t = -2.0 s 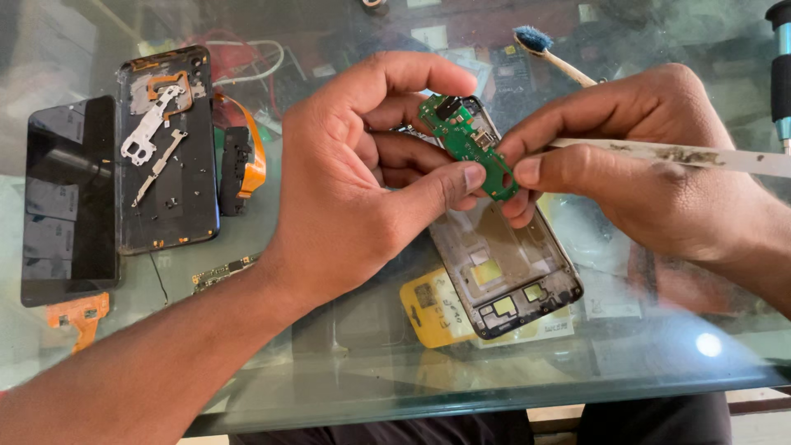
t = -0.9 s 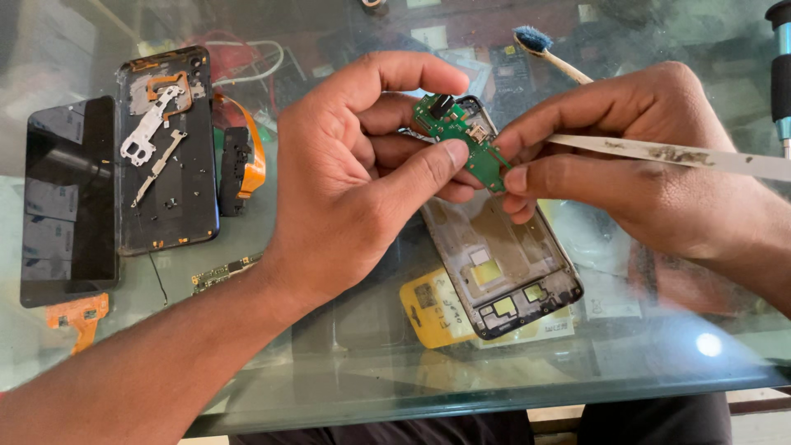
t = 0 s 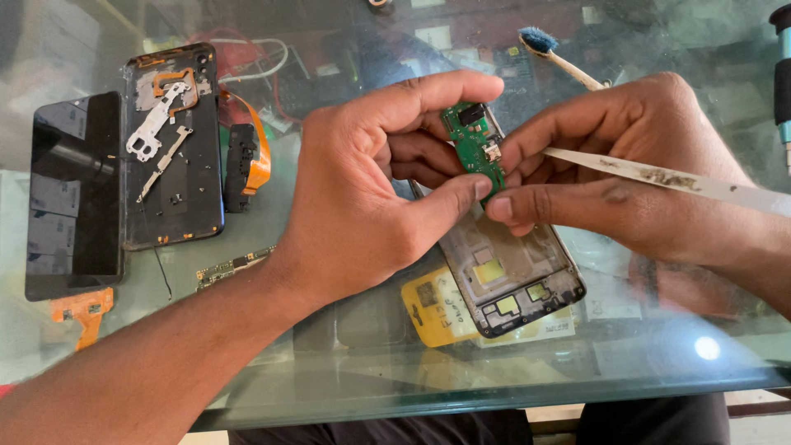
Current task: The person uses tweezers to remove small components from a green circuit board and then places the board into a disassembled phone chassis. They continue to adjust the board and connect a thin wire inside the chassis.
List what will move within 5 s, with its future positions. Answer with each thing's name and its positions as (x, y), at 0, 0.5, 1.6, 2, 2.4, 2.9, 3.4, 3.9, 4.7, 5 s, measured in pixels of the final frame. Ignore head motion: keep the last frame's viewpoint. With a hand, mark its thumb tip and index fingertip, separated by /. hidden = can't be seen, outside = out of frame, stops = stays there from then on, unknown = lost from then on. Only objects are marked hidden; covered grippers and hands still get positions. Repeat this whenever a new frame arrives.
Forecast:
green circuit board: (476, 146) (471, 148) (472, 153) (499, 154) (482, 148) (491, 138) (489, 130) (472, 141) (473, 161) (474, 167)
metal tweezers: (676, 180) (674, 184) (676, 189) (700, 120) (700, 140) (683, 164) (692, 125) (675, 120) (663, 193) (663, 194)
left hand: (484, 181)/(498, 85) (455, 160)/(480, 80) (463, 154)/(483, 88) (477, 161)/(476, 157) (479, 159)/(469, 124) (455, 133)/(469, 110) (463, 130)/(478, 110) (475, 163)/(475, 117) (501, 183)/(505, 128) (494, 195)/(487, 156)
right hand: (513, 205)/(504, 178) (514, 193)/(495, 163) (524, 185)/(499, 166) (531, 150)/(509, 116) (534, 144)/(515, 102) (509, 156)/(492, 127) (538, 115)/(507, 96) (582, 72)/(504, 93) (548, 191)/(554, 178) (548, 182)/(561, 173)

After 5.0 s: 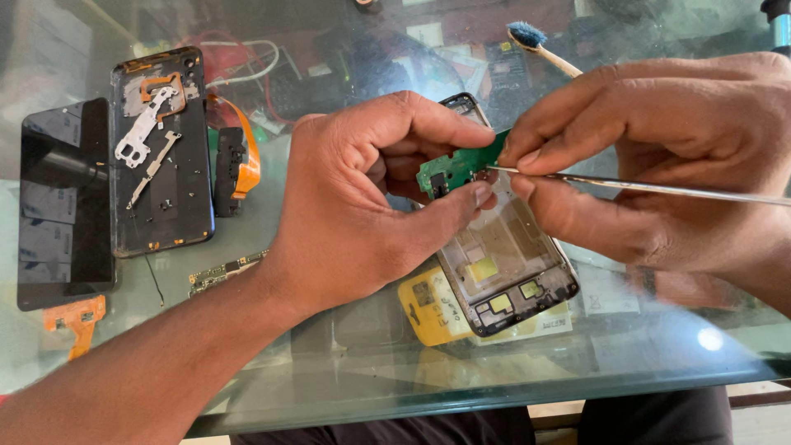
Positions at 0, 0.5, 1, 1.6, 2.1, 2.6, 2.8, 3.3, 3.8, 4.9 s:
metal tweezers: (655, 188) (652, 185) (649, 177) (647, 171) (647, 169) (649, 163) (650, 166) (650, 163) (651, 162) (699, 152)
left hand: (485, 193)/(477, 154) (488, 193)/(480, 153) (487, 191)/(479, 151) (484, 188)/(479, 151) (475, 194)/(472, 151) (484, 188)/(479, 151) (484, 189)/(478, 152) (485, 185)/(482, 150) (481, 187)/(481, 143) (481, 184)/(472, 133)
right hand: (540, 179)/(552, 169) (520, 187)/(537, 169) (535, 175)/(549, 169) (527, 171)/(539, 165) (522, 174)/(542, 167) (526, 171)/(540, 163) (524, 170)/(538, 167) (523, 171)/(542, 164) (521, 172)/(538, 162) (565, 118)/(536, 105)

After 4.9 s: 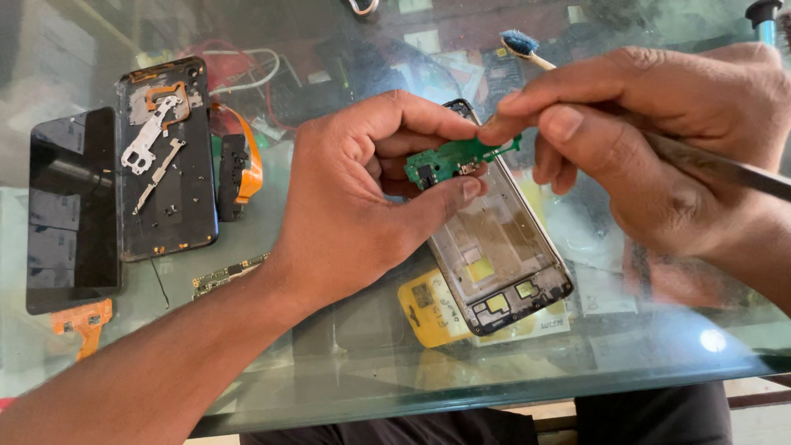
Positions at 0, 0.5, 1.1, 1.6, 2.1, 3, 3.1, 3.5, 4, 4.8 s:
green circuit board: (459, 157) (458, 151) (473, 169) (461, 189) (456, 193) stops
metal tweezers: (686, 155) (653, 181) (655, 149) (628, 183) (646, 96) (613, 126) (614, 129) (614, 133) stops
grey phone chassis frame: (481, 221) (481, 221) (481, 221) (481, 221) (466, 212) stops
left hand: (477, 187)/(467, 137) (473, 182)/(459, 136) (445, 187)/(472, 175) (445, 211)/(458, 194) (444, 221)/(462, 177) (457, 222)/(456, 173) (456, 221)/(458, 171) (457, 220)/(461, 170) (454, 226)/(453, 178) (457, 222)/(458, 174)
right hand: (557, 123)/(530, 110) (534, 159)/(505, 134) (507, 142)/(492, 110) (493, 161)/(472, 122) (541, 120)/(506, 119) (500, 179)/(499, 167) (504, 180)/(502, 169) stops

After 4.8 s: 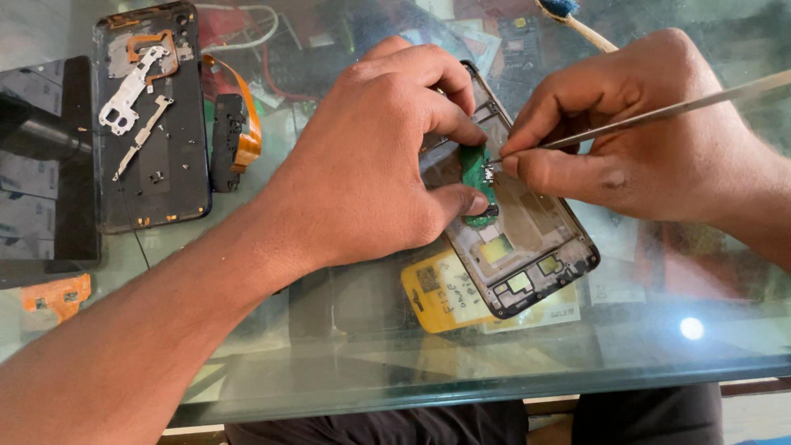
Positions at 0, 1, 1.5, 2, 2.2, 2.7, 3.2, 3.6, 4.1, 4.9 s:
metal tweezers: (649, 117) (645, 109) (647, 97) (648, 96) (647, 96) (643, 98) (639, 101) (638, 101) (641, 105) (642, 131)
right hand: (525, 159)/(522, 148) (522, 164)/(524, 153) (529, 152)/(525, 145) (526, 158)/(527, 151) (527, 157)/(526, 148) (527, 157)/(528, 146) (529, 153)/(528, 144) (525, 150)/(526, 143) (534, 159)/(531, 152) (529, 180)/(527, 168)

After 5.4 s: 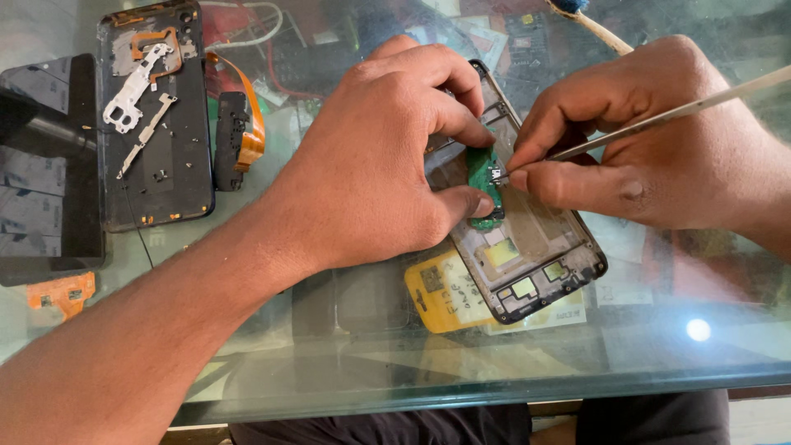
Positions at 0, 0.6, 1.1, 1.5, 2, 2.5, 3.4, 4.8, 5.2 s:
green circuit board: (482, 177) (483, 177) (482, 177) (476, 178) (475, 179) (480, 180) (478, 182) (524, 256) (513, 262)
metal tweezers: (649, 124) (653, 118) (651, 117) (654, 115) (659, 159) (666, 127) (682, 173) (642, 154) (644, 154)
grey phone chassis frame: (499, 195) (499, 195) (499, 195) (499, 195) (499, 195) (499, 195) (499, 195) (496, 165) (494, 164)
left hand: (479, 210)/(483, 154) (476, 211)/(480, 155) (476, 211)/(480, 155) (471, 210)/(475, 159) (472, 209)/(477, 162) (471, 215)/(482, 161) (459, 188)/(479, 157) (470, 278)/(467, 269) (487, 314)/(515, 253)
right hand: (530, 179)/(530, 168) (540, 179)/(534, 172) (535, 179)/(535, 168) (529, 181)/(531, 173) (523, 199)/(525, 174) (540, 193)/(540, 179) (540, 173)/(516, 159) (513, 126)/(537, 82) (515, 131)/(537, 88)

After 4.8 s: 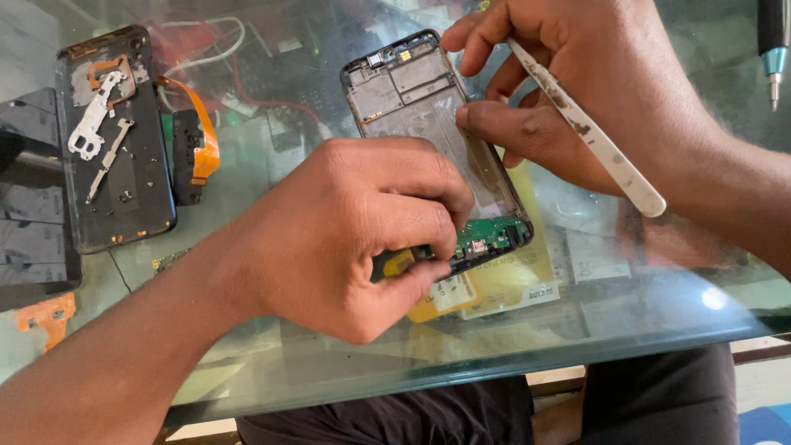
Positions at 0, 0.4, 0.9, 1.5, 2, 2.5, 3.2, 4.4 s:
green circuit board: (476, 240) (467, 246) (464, 246) (449, 211) (447, 198) stops
metal tweezers: (587, 129) (590, 129) (600, 126) (632, 119) (645, 102) (620, 128) stops
grey phone chassis frame: (436, 155) (437, 153) (440, 149) (416, 121) (414, 108) (414, 113) stops
left hand: (429, 266)/(421, 257) (448, 299)/(467, 238) (444, 289)/(478, 240) (435, 242)/(436, 221) (429, 175)/(449, 149) (413, 199)/(448, 176) (415, 208)/(441, 179) (414, 211)/(440, 188)
right hand: (464, 114)/(477, 69) (466, 118)/(481, 74) (477, 117)/(473, 65) (470, 123)/(469, 80) (503, 134)/(480, 132) (493, 192)/(487, 161) (503, 195)/(489, 160) (508, 201)/(484, 174)

